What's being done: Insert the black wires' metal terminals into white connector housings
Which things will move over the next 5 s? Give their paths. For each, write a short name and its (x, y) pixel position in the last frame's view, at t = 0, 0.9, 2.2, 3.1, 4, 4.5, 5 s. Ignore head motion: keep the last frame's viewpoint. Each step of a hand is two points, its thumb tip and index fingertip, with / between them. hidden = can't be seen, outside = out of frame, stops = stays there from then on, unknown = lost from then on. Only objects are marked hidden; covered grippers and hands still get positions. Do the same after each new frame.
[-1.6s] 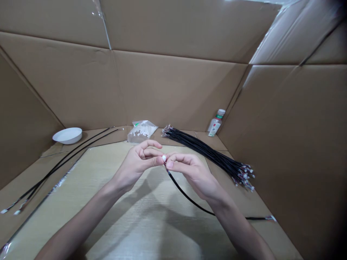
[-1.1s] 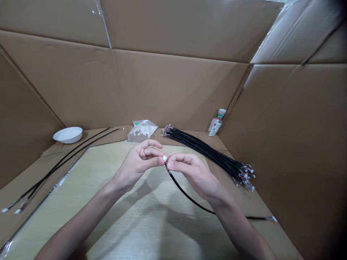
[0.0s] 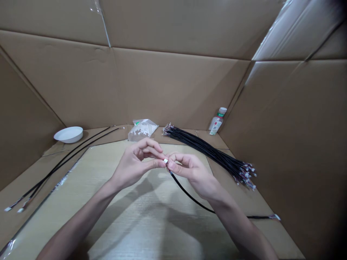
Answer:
black cable with metal terminals: (208, 209) (206, 208) (256, 227) (242, 225) (196, 205) (216, 217) (218, 225)
white connector housing: (165, 160) (168, 162) (171, 166) (166, 163) (168, 169) (170, 170) (167, 168)
left hand: (168, 163)/(160, 154) (169, 162)/(163, 161) (170, 165)/(164, 160) (168, 162)/(154, 155) (168, 166)/(152, 160) (168, 168)/(154, 157) (171, 168)/(156, 152)
right hand: (165, 164)/(170, 172) (166, 162)/(171, 172) (174, 167)/(176, 175) (173, 168)/(184, 159) (178, 170)/(199, 165) (172, 171)/(194, 161) (171, 169)/(191, 159)

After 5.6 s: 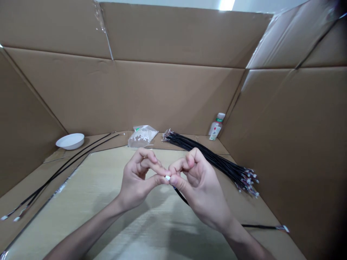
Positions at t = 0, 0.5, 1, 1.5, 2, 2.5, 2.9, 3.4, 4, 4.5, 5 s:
black cable with metal terminals: (245, 225) (209, 219) (191, 203) (190, 197) (243, 222) (235, 222) (229, 219) (221, 212) (239, 226) (240, 227) (244, 231)
white connector housing: (168, 178) (164, 173) (162, 170) (162, 168) (163, 171) (156, 175) (156, 173) hidden hidden (164, 170) (164, 168)
right hand: (168, 172)/(189, 169) (163, 166)/(160, 184) (168, 162)/(167, 167) (173, 165)/(172, 168) (171, 165)/(171, 171) (162, 172)/(163, 177) (162, 171)/(170, 169) (160, 170)/(162, 167) (169, 164)/(167, 169) (173, 158)/(172, 167) (173, 158)/(171, 167)

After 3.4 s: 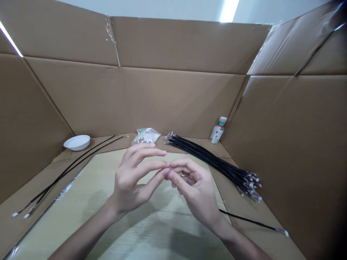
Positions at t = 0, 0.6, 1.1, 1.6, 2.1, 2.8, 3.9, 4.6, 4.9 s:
black cable with metal terminals: (223, 212) (241, 224) (242, 226) (245, 229) (235, 227) (239, 229) (205, 221) (208, 219) (210, 218)
white connector housing: hidden hidden (168, 171) (169, 169) (169, 167) (168, 164) (174, 173) stops
left hand: (164, 167)/(168, 167) (163, 174)/(167, 166) (171, 177)/(168, 168) (164, 173)/(170, 176) (165, 167)/(170, 166) (167, 165)/(169, 165) (175, 175)/(175, 178) (177, 173)/(174, 177) (175, 171)/(173, 175)
right hand: (165, 171)/(167, 168) (173, 165)/(172, 170) (177, 160)/(176, 168) (177, 159)/(175, 169) (174, 162)/(173, 169) (174, 164)/(174, 171) (179, 180)/(184, 190) (180, 179)/(183, 187) (180, 176)/(182, 183)

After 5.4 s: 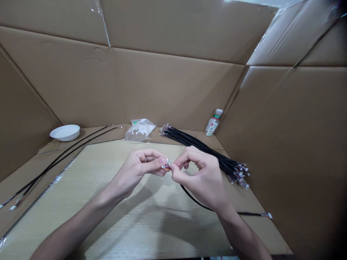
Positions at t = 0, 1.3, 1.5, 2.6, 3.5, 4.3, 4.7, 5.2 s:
black cable with metal terminals: (206, 207) (235, 208) (232, 208) (229, 208) (228, 205) (195, 202) stops
white connector housing: (167, 160) (166, 158) (166, 156) (166, 157) (159, 156) (162, 152) (163, 153) (161, 156)
left hand: (171, 161)/(170, 164) (169, 158)/(166, 164) (168, 158)/(165, 162) (169, 157)/(167, 160) (160, 156)/(159, 160) (155, 154)/(154, 161) (154, 156)/(153, 162) (155, 155)/(155, 163)
right hand: (174, 167)/(178, 173) (172, 161)/(174, 170) (170, 159)/(171, 165) (170, 162)/(172, 168) (154, 174)/(161, 159) (160, 167)/(169, 161) (160, 169)/(170, 161) (159, 171)/(168, 162)

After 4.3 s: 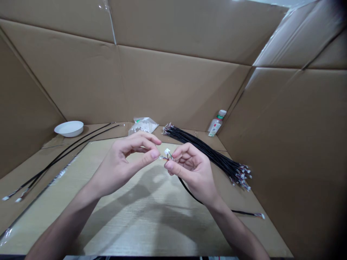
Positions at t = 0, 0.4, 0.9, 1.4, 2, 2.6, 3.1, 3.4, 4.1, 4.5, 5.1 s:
black cable with metal terminals: (200, 201) (201, 203) (201, 204) (200, 203) (200, 202) (199, 203) (201, 204) (203, 208) (219, 200) (216, 197) (216, 197)
white connector housing: (167, 151) (168, 152) (166, 154) (166, 155) (166, 157) (167, 158) (169, 159) (174, 152) (169, 150) (166, 150) (164, 152)
left hand: (160, 152)/(158, 159) (159, 155)/(158, 160) (160, 154)/(160, 161) (162, 156)/(163, 163) (161, 158)/(164, 162) (163, 157)/(165, 168) (165, 159)/(168, 168) (169, 160)/(171, 171) (170, 162)/(169, 174) (168, 158)/(162, 173) (167, 154)/(167, 153)
right hand: (164, 165)/(174, 159) (165, 167)/(174, 160) (163, 170)/(173, 161) (163, 171)/(173, 161) (163, 174)/(173, 161) (163, 177)/(174, 162) (168, 176)/(178, 163) (173, 165)/(182, 160) (173, 160)/(171, 162) (171, 161)/(168, 161) (169, 161)/(167, 163)

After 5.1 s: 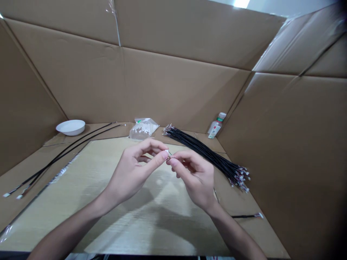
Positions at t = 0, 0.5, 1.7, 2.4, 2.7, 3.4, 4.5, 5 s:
black cable with metal terminals: (216, 196) (202, 203) (208, 217) (209, 210) (211, 208) (214, 211) (213, 209) (211, 209)
white connector housing: (166, 152) (167, 149) (171, 149) (173, 152) (173, 157) (177, 162) (173, 155) (171, 152)
left hand: (170, 153)/(169, 152) (168, 152)/(169, 149) (169, 161)/(172, 158) (174, 156)/(174, 152) (174, 158)/(172, 153) (179, 161)/(176, 163) (176, 157)/(171, 154) (173, 153)/(168, 152)
right hand: (171, 160)/(170, 162) (175, 153)/(174, 158) (176, 155)/(176, 161) (173, 164)/(176, 168) (170, 170)/(177, 173) (172, 173)/(179, 177) (174, 162)/(180, 167) (177, 159)/(184, 167)

